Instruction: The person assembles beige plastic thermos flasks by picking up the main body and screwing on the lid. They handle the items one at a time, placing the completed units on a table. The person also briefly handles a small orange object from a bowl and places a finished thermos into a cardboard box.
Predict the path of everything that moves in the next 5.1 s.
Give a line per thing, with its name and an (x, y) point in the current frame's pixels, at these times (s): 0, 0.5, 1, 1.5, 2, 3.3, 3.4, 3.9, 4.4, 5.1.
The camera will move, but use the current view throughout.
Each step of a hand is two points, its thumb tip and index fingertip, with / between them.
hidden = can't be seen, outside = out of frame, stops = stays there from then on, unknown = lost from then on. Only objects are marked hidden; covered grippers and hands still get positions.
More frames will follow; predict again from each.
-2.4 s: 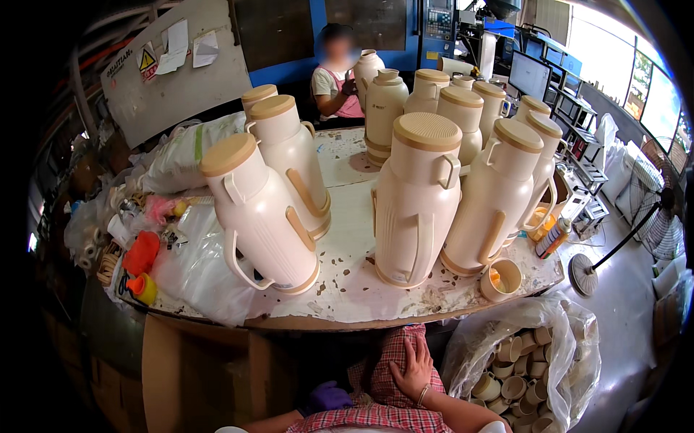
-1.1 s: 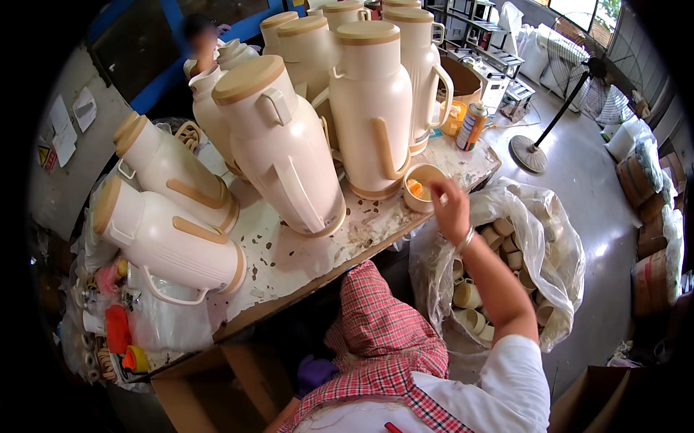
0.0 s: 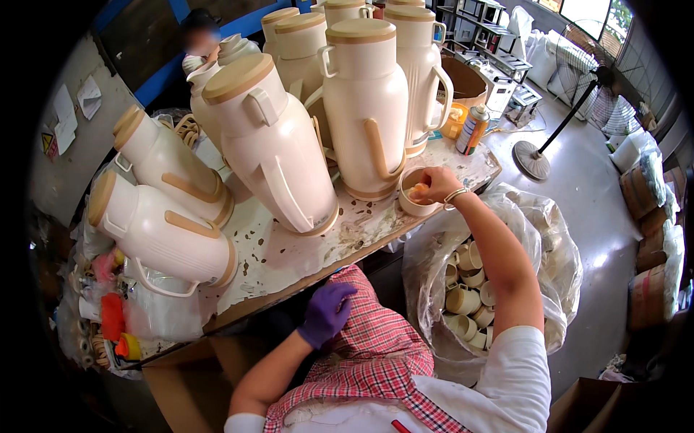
orange fruit wedge: (419, 192) (410, 193) (410, 193) (409, 192) (409, 192) (404, 193) (403, 192) (412, 197) (416, 200) (430, 220)
left hand: (350, 301)/(353, 292) (417, 200)/(408, 186) (416, 198)/(405, 190) (413, 205)/(403, 195) (412, 202)/(403, 193) (409, 200)/(400, 192) (408, 199)/(398, 191) (414, 209)/(409, 185) (412, 208)/(409, 194) (396, 217)/(388, 191)
right hand: (413, 197)/(424, 185) (411, 191)/(425, 189) (413, 192)/(422, 189) (407, 196)/(414, 189) (411, 194)/(413, 187) (407, 191)/(414, 188) (408, 189)/(414, 188) (417, 200)/(417, 191) (423, 202)/(420, 194) (439, 230)/(433, 219)

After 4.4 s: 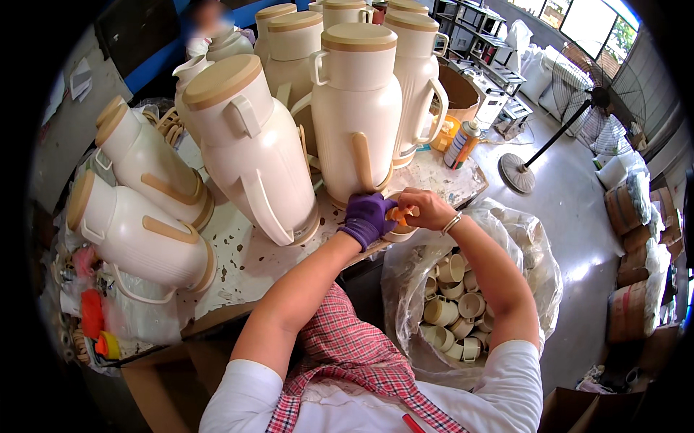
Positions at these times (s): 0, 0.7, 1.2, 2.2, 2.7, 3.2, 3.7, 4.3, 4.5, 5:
beige thermos flask with tan lid: (143, 235) (143, 235) (143, 235) (143, 235) (151, 218) (265, 331) (231, 332) (239, 339) stops
orange fruit wedge: (401, 214) (415, 244) hidden hidden hidden hidden hidden hidden hidden hidden
left hand: (397, 222)/(394, 206) (380, 231)/(373, 205) (380, 266)/(381, 242) (303, 340)/(300, 331) (173, 282)/(137, 274) (252, 394)/(215, 363) (222, 386)/(199, 363) (165, 359)/(160, 348) (166, 358)/(161, 346) (156, 264)/(153, 261)
right hand: (408, 217)/(405, 209) (425, 253)/(419, 241) outside/(434, 425) (371, 341)/(372, 340) (310, 317)/(306, 288) (261, 293)/(258, 300) (160, 258)/(157, 249) (164, 260)/(162, 249) (166, 268)/(173, 256) (152, 261)/(161, 262)

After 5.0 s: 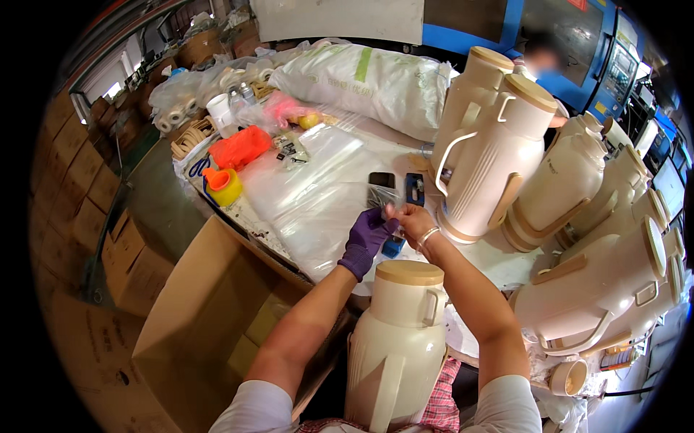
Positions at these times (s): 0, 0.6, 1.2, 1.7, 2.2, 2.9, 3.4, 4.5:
beige thermos flask with tan lid: (397, 349) (397, 349) (397, 349) (372, 369) (201, 331) (283, 306) (293, 315) (293, 315)
beige thermos flask with tan lid: (494, 160) (494, 160) (494, 160) (494, 160) (494, 160) (494, 160) (472, 261) (397, 351)
clear plastic bag: (331, 206) (345, 217) (352, 322) (353, 359) (194, 331) (287, 307) (288, 315) (288, 315)
clear plastic bag: hidden hidden hidden (287, 220) (287, 220) (287, 220) (287, 220) (307, 228)
left hand: (394, 220)/(387, 210) (302, 248)/(303, 250) (323, 420)/(331, 417) (321, 399)/(325, 398) (245, 319)/(242, 308) (313, 314)/(316, 306) (335, 344)/(330, 276) (374, 262)/(380, 257)
right hand: (387, 209)/(391, 218) (429, 237)/(427, 247) outside outside (473, 406)/(472, 412) (435, 229)/(454, 207) (458, 350)/(469, 331) (371, 248)/(380, 247)

